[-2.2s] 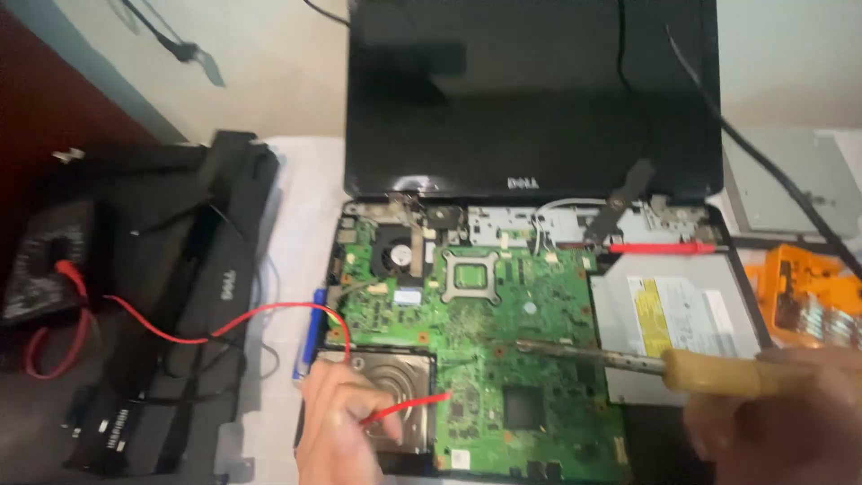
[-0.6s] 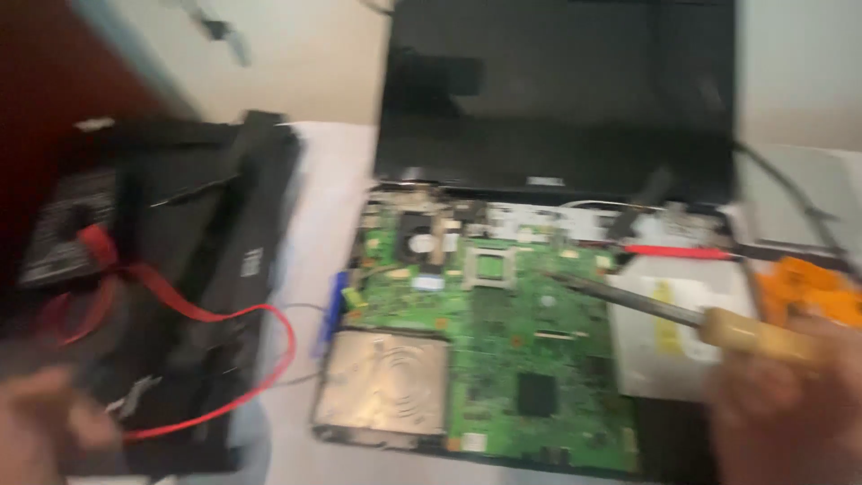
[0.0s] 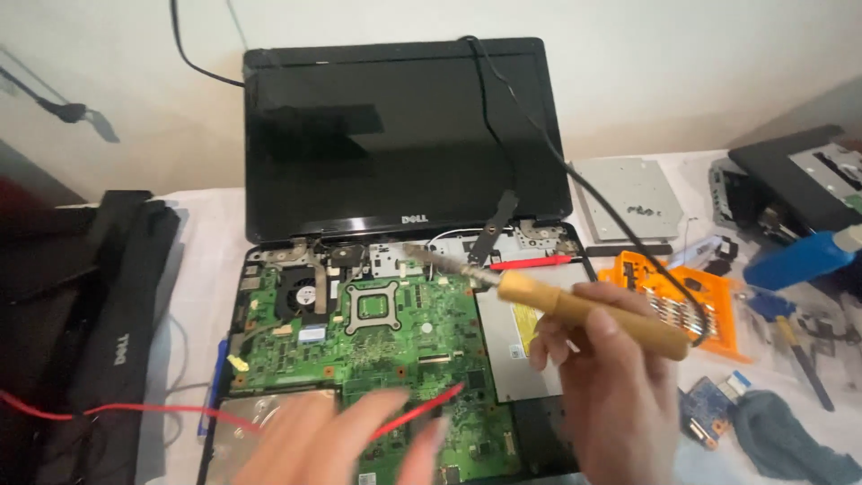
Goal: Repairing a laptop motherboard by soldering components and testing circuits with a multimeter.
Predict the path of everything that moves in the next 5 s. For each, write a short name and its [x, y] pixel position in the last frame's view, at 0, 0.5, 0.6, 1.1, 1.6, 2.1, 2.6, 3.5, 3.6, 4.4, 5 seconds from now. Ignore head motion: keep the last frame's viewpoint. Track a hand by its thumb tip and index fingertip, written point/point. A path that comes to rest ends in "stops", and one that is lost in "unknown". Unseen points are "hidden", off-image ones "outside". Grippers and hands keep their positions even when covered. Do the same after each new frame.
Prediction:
soldering iron with wooden handle: [539, 295] [607, 214] [611, 216] [663, 194] [655, 173] [608, 183] [597, 187] [594, 183] [589, 187] [584, 189] [573, 199]
red test lead wire: [175, 410] [181, 369] [201, 358] stops
red multimeter probe: [533, 263] [533, 263] [533, 263] [552, 257] [560, 284] [590, 277] [586, 289] [565, 294] [562, 293] [556, 297] [554, 311]
left hand: [448, 433]/[414, 400] [431, 341]/[400, 260] [415, 362]/[361, 235] [484, 277]/[497, 297] [543, 284]/[527, 306] [593, 277]/[551, 305] [559, 281]/[541, 323] [408, 356]/[398, 321] [428, 361]/[413, 340] [404, 362]/[392, 343] [398, 360]/[385, 365]
right hand: [593, 317]/[578, 300] [678, 242]/[664, 219] [683, 241]/[667, 222] [734, 231]/[724, 214] [731, 203]/[711, 233] [665, 241]/[660, 256] [621, 287]/[653, 261] [600, 284]/[645, 254] [594, 286]/[641, 255] [597, 286]/[633, 258] [597, 296]/[629, 270]

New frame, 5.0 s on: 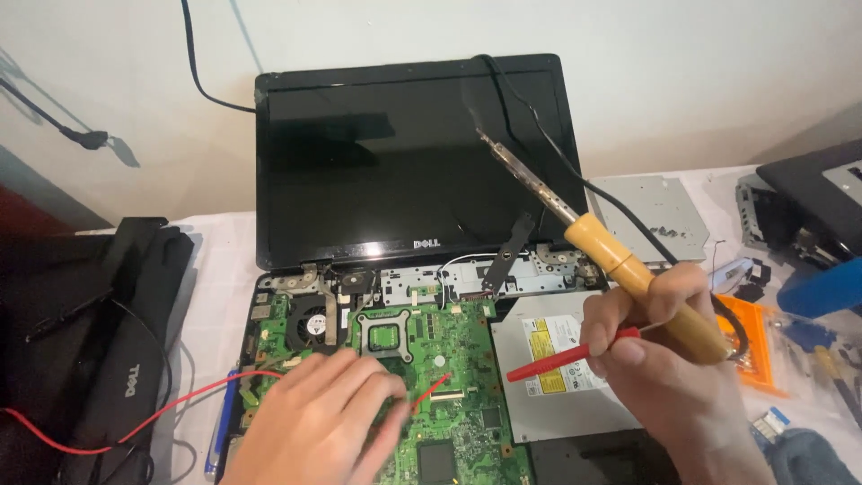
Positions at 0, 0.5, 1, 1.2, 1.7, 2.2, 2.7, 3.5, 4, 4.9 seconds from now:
soldering iron with wooden handle: [593, 238] [573, 255] [541, 288] [536, 293] [537, 293] [538, 295] [537, 293] [534, 301] [529, 302] [524, 310]
red test lead wire: [202, 389] [198, 399] [160, 372] [157, 372] [159, 370] [162, 366] stops
red multimeter probe: [572, 354] [572, 387] [565, 420] [562, 424] [565, 429] [568, 430] [570, 430] [565, 435] [562, 435] [557, 438]
left hand: [408, 400]/[394, 404] [396, 429]/[387, 443] [336, 297]/[347, 290] [324, 296]/[334, 287] [327, 301]/[332, 295] [314, 289]/[321, 288] [324, 296]/[329, 292] [317, 293]/[324, 292] [326, 302]/[329, 300] [313, 292]/[321, 300]
right hand: [620, 345]/[655, 318] [624, 359]/[647, 333] [611, 399]/[635, 366] [605, 403]/[627, 369] [610, 403]/[629, 371] [611, 405]/[633, 373] [610, 404]/[633, 373] [608, 411]/[626, 378] [603, 409]/[623, 378] [597, 417]/[614, 384]

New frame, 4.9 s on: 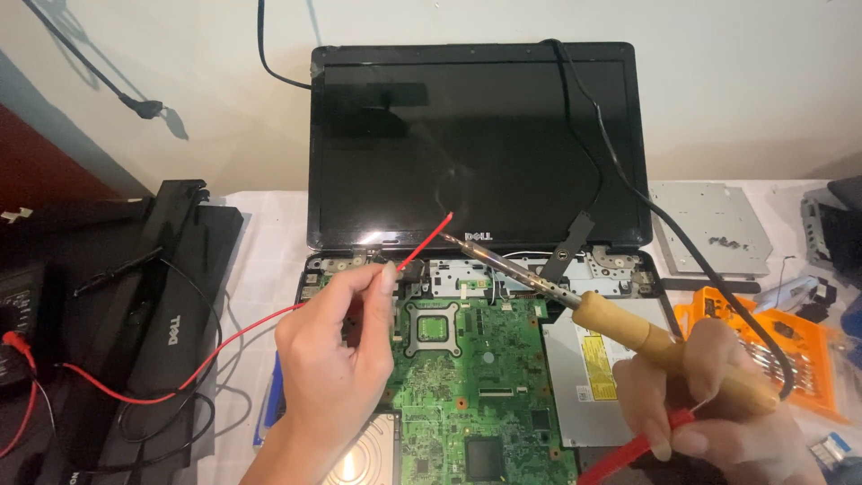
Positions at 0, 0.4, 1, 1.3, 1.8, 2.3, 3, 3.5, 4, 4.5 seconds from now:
soldering iron with wooden handle: [599, 314] [603, 313] [676, 235] [671, 238] [663, 241] [665, 239] [658, 241] [605, 270] [605, 295] [608, 295]
red test lead wire: [232, 338] [229, 341] [270, 348] [269, 350] [270, 352] [272, 351] [268, 353] [274, 357] [284, 367] [265, 356]
red multimeter probe: [633, 450] [637, 449] [643, 331] [635, 336] [627, 339] [628, 338] [624, 336] [568, 361] [555, 367] [551, 358]
left hand: [384, 278]/[390, 287] [374, 274]/[382, 288] [458, 344]/[453, 352] [455, 342]/[451, 350] [460, 347]/[454, 359] [460, 348]/[453, 361] [458, 342]/[453, 359] [486, 363]/[484, 374] [471, 390]/[475, 287] [458, 358]/[448, 359]
right hand: [680, 432]/[702, 400] [684, 431]/[709, 400] [703, 338]/[745, 325] [693, 341]/[740, 322] [690, 346]/[731, 328] [690, 343]/[734, 326] [680, 342]/[724, 329] [626, 366]/[661, 352] [610, 368]/[653, 359] [610, 374]/[657, 365]

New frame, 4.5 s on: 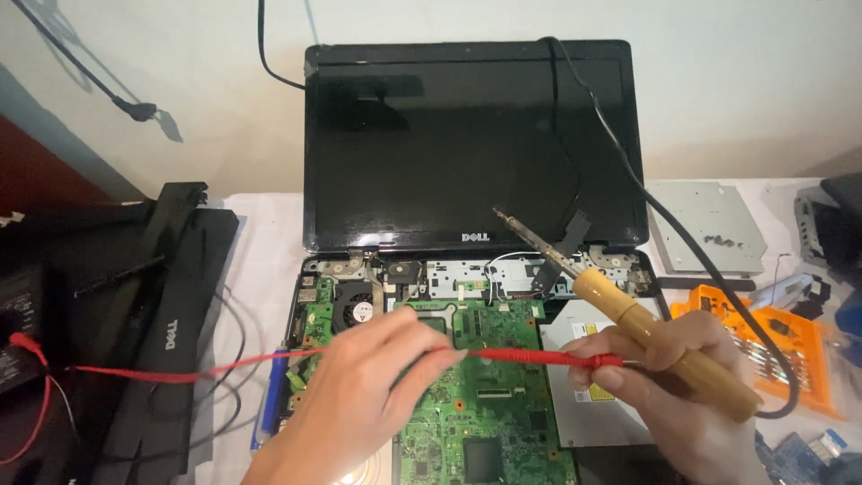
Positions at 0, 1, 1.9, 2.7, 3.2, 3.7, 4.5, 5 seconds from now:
soldering iron with wooden handle: [606, 294] [612, 298] [608, 294] [617, 299] [613, 301] [609, 300] [617, 330] [617, 348]
red test lead wire: [263, 358] [275, 362] [195, 388] [167, 318] [142, 335] stops
red multimeter probe: [550, 357] [549, 350] [451, 340] [122, 238] [130, 243] stops
left hand: [457, 358]/[447, 359] [446, 351]/[458, 346] [410, 380]/[406, 371] [98, 257]/[85, 290] [67, 210]/[67, 245] outside [90, 458]/[12, 368] outside
right hand: [608, 373]/[655, 363] [607, 370]/[654, 370] [672, 403]/[662, 400] [722, 355]/[677, 372] [693, 363]/[673, 373] [711, 386]/[673, 349] [754, 363]/[681, 372] [733, 399]/[689, 353]

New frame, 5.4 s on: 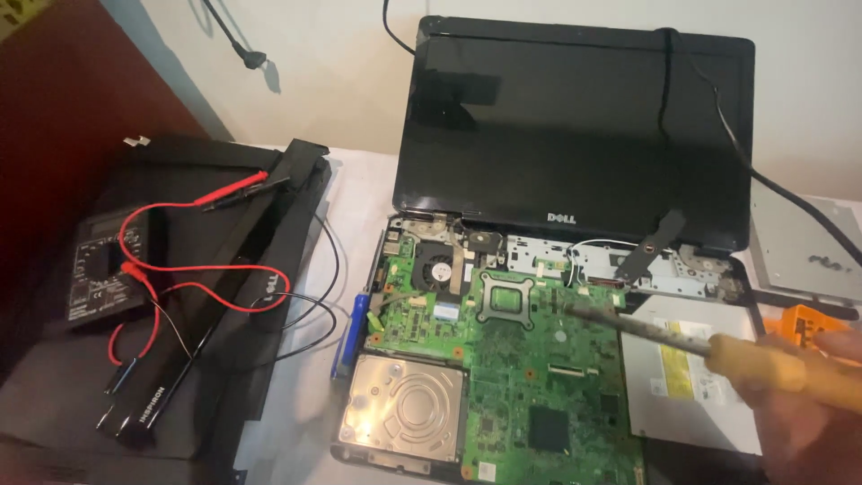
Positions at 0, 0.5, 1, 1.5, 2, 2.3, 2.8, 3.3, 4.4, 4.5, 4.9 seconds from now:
soldering iron with wooden handle: [735, 360] [726, 414] [750, 478] [742, 478] [737, 476] [736, 476] [732, 471] [728, 466] [727, 465] [726, 464] [718, 451]
right hand: [818, 394]/[817, 339] [854, 433]/[786, 417] [785, 442]/outside [772, 423]/[802, 451] [765, 434]/[791, 446] [767, 430]/[794, 451] [788, 431]/[803, 446] [785, 436]/[786, 441] [833, 476]/[807, 414] [828, 469]/[807, 413] [800, 444]/[804, 390]

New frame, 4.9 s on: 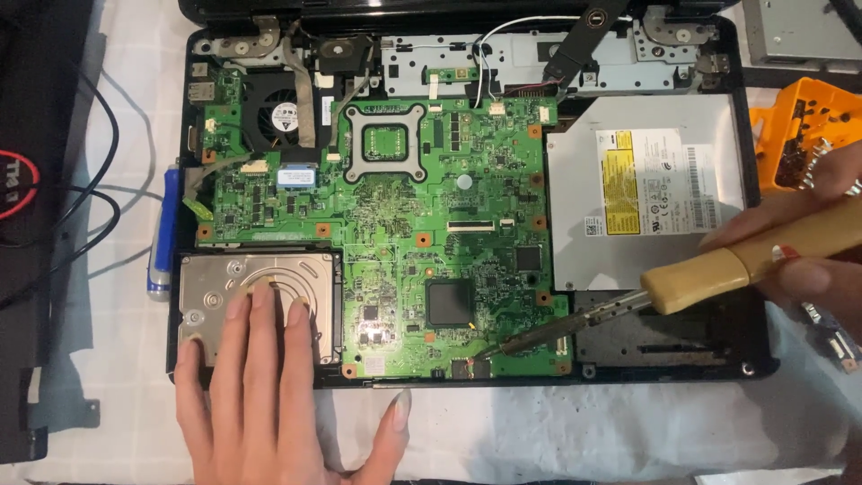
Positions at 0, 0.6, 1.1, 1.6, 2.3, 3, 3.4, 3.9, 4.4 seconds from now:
soldering iron with wooden handle: [673, 286] [679, 300] [703, 283] [733, 219] [787, 100] outside outside hidden hidden
left hand: [405, 400]/[301, 304] [401, 398]/[298, 303] [401, 399]/[298, 306] [396, 403]/[293, 307] [402, 396]/[300, 302] [447, 304]/[437, 194] outside unknown
right hand: [778, 263]/[799, 194] [780, 222]/[794, 205] [777, 229]/[806, 212] outside outside outside outside/[720, 14] [520, 172]/[555, 236] outside

